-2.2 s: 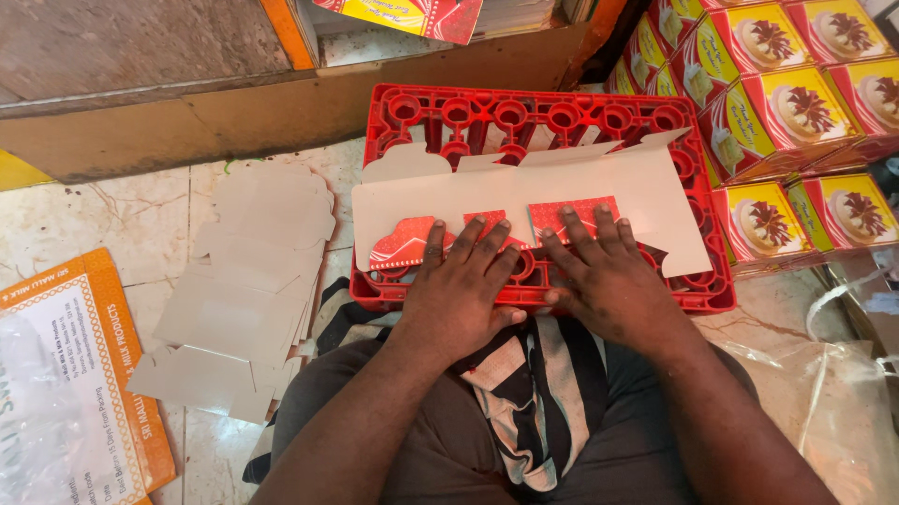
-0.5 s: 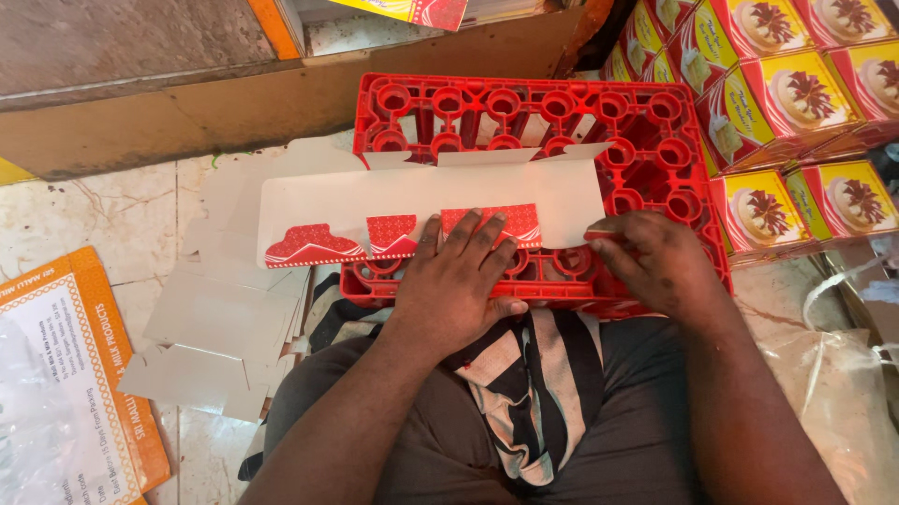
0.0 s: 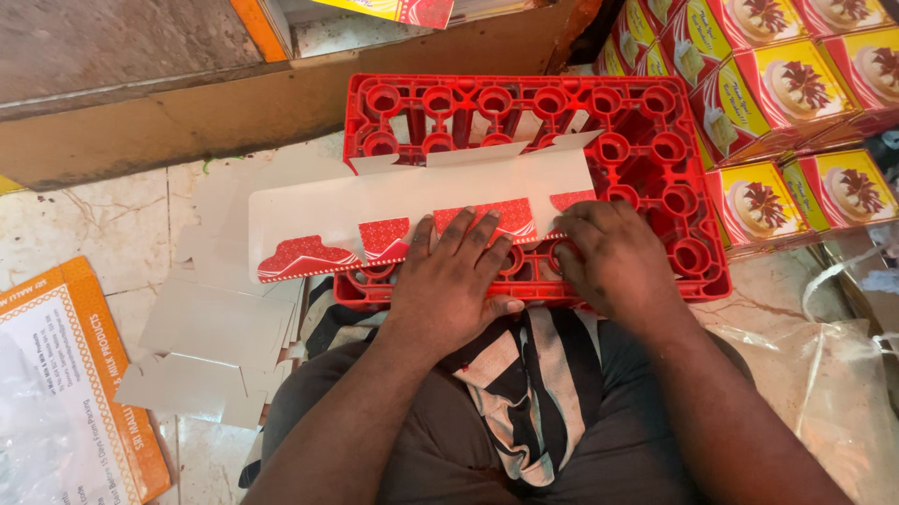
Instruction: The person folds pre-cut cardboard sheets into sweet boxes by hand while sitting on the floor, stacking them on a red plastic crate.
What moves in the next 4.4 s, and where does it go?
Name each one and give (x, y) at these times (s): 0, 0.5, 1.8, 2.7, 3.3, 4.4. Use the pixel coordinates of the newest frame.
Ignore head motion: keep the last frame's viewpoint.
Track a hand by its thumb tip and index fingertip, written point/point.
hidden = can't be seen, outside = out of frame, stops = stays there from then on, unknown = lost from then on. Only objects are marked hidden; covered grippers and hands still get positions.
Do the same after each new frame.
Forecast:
red and yellow cardboard sweet box: (424, 208) (395, 219) (743, 103) (585, 158) (710, 172) (675, 146)
left hand: (523, 309)/(502, 236) (523, 288)/(528, 263) (630, 320)/(592, 54) (597, 252)/(586, 145) (588, 281)/(574, 195) (518, 186)/(515, 152)
right hand: (560, 249)/(560, 222) (564, 263)/(555, 261) (869, 63)/outside (580, 177)/(613, 141) (783, 84)/(779, 62) (797, 106)/(730, 94)

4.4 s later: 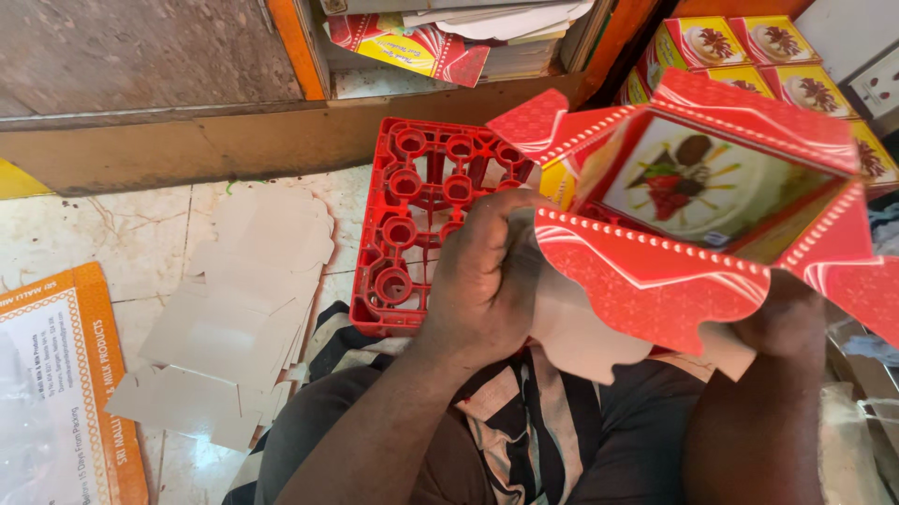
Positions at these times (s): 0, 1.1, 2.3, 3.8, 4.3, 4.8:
red and yellow cardboard sweet box: (688, 217) (565, 199) (517, 145) (475, 172) (504, 222) (494, 242)
left hand: (546, 239)/(546, 209) (520, 220)/(541, 241) (360, 157)/(445, 129) (562, 242)/(560, 194) (558, 287)/(535, 269) (554, 328)/(546, 287)
right hand: (793, 194)/(734, 177) (701, 217)/(674, 246) (587, 241)/(577, 209) (621, 238)/(625, 227) (647, 231)/(664, 178) (587, 235)/(588, 213)

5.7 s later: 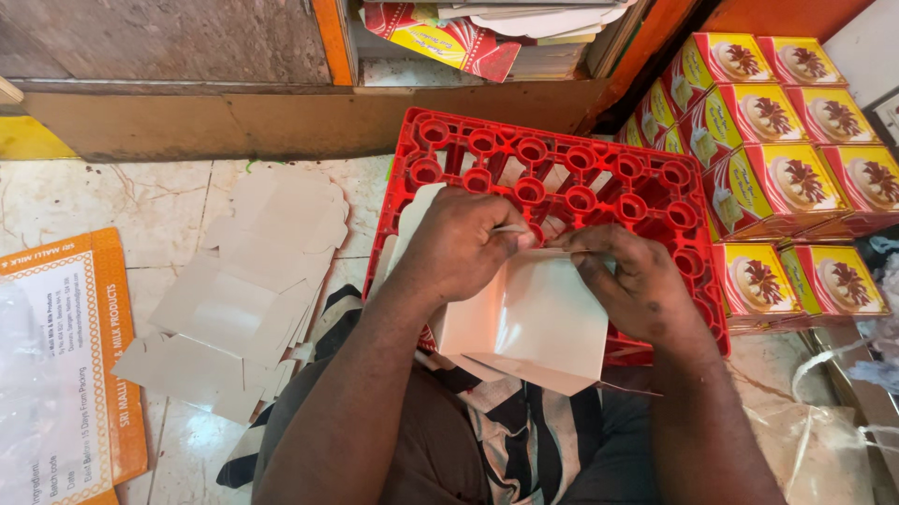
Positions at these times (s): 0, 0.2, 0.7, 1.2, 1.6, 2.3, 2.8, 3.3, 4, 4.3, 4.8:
red and yellow cardboard sweet box: (520, 302) (541, 311) (519, 309) (543, 316) (536, 316) (539, 306) (526, 124) (684, 131) (672, 137) (662, 146) (656, 154)
left hand: (534, 239)/(516, 235) (542, 247)/(531, 244) (501, 257)/(495, 243) (544, 261)/(542, 248) (557, 260)/(550, 232) (590, 269)/(563, 215) (580, 232)/(581, 193) (611, 303)/(585, 212) (548, 218)/(509, 189) (552, 228)/(534, 221) (556, 235)/(528, 207)
right hand: (581, 257)/(581, 247) (610, 258)/(609, 252) (611, 275)/(593, 261) (604, 266)/(588, 259) (602, 260)/(590, 246) (606, 257)/(619, 235) (629, 256)/(619, 207) (694, 202)/(686, 176) (643, 205)/(684, 174) (632, 205)/(658, 184) (603, 222)/(615, 195)

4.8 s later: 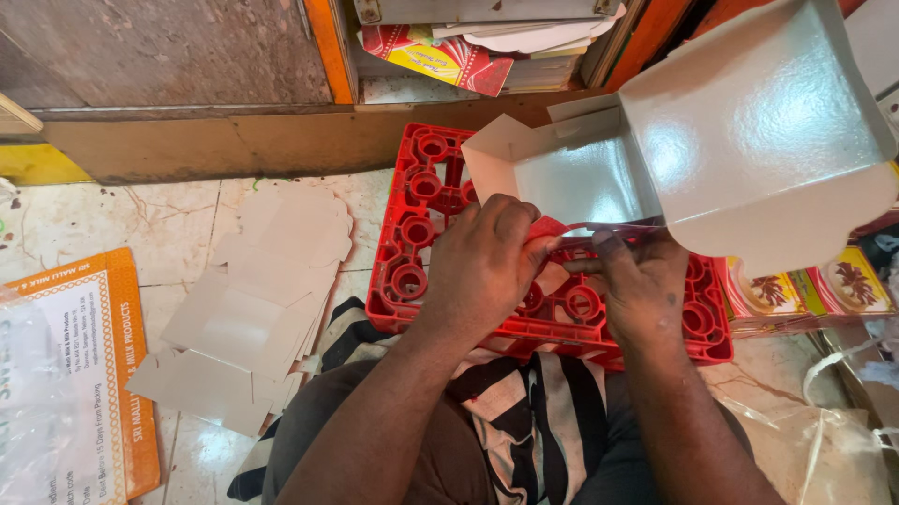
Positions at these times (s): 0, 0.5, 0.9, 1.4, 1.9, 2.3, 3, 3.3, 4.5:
red and yellow cardboard sweet box: (653, 161) (632, 174) (612, 141) (616, 193) (529, 144) (518, 150) (555, 159) (556, 157) (580, 189)
left hand: (557, 242)/(529, 215) (558, 263)/(541, 228) (594, 298)/(575, 256) (545, 250)/(524, 186) (543, 216)/(501, 171) (527, 203)/(486, 174) (569, 238)/(509, 183) (565, 239)/(514, 187) (583, 254)/(525, 181)
right hand: (604, 229)/(616, 202) (593, 248)/(588, 252) (617, 221)/(646, 197) (673, 218)/(637, 203) (653, 250)/(687, 197) (596, 256)/(608, 253) (588, 245)/(605, 237) (587, 245)/(623, 212) (607, 223)/(649, 190)

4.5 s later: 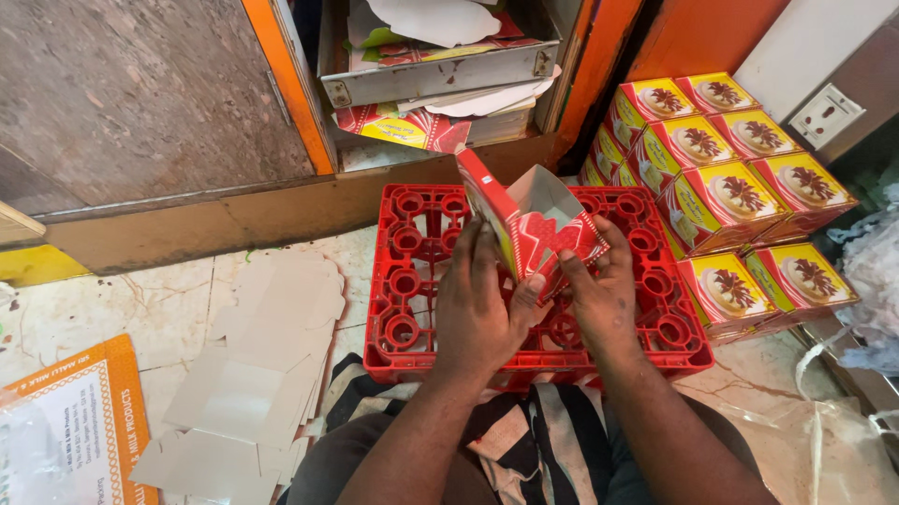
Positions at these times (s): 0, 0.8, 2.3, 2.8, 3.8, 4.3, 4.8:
red and yellow cardboard sweet box: (534, 224) (519, 231) (542, 217) (542, 216) (542, 212) (531, 233) (554, 267)
left hand: (542, 281)/(482, 225) (490, 255)/(431, 233) (536, 277)/(497, 216) (543, 291)/(495, 218) (532, 276)/(490, 220) (494, 268)/(473, 235) (514, 265)/(495, 214)
right hand: (565, 251)/(597, 217) (529, 278)/(548, 234) (549, 275)/(599, 216) (547, 281)/(599, 233) (558, 272)/(608, 224) (544, 293)/(588, 249) (575, 294)/(607, 211)

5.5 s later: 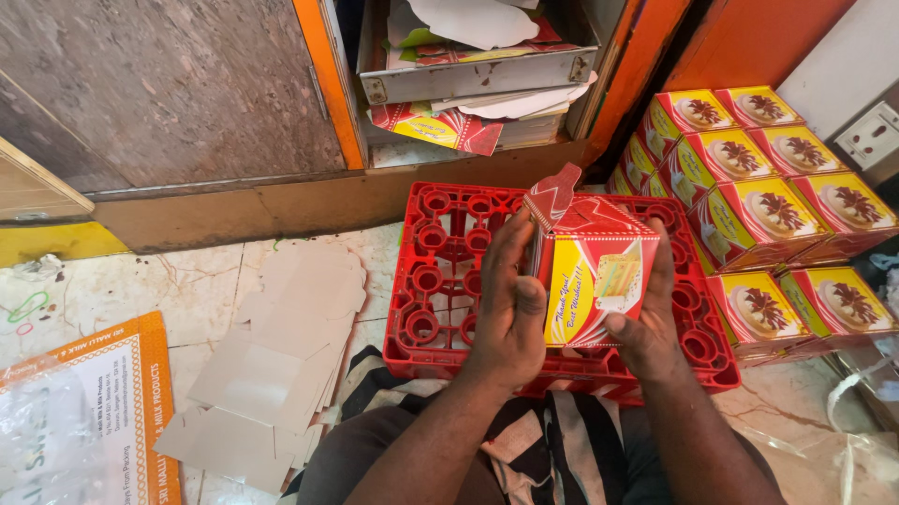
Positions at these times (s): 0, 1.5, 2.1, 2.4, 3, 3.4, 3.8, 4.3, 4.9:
red and yellow cardboard sweet box: (590, 274) (610, 252) (598, 260) (597, 277) (555, 301) (572, 312) (569, 317) (593, 286) (597, 307)
left hand: (532, 287)/(525, 219) (560, 298)/(548, 252) (555, 290)/(543, 302) (557, 288)/(539, 287) (531, 273)/(515, 241) (556, 302)/(535, 235) (507, 267)/(528, 239) (598, 347)/(566, 255) (587, 350)/(589, 318)
right hand: (609, 319)/(659, 226) (622, 311)/(670, 222) (636, 313)/(658, 232) (696, 270)/(651, 270) (597, 356)/(601, 275) (615, 324)/(628, 249) (606, 326)/(617, 238) (651, 284)/(637, 235) (597, 363)/(608, 288)

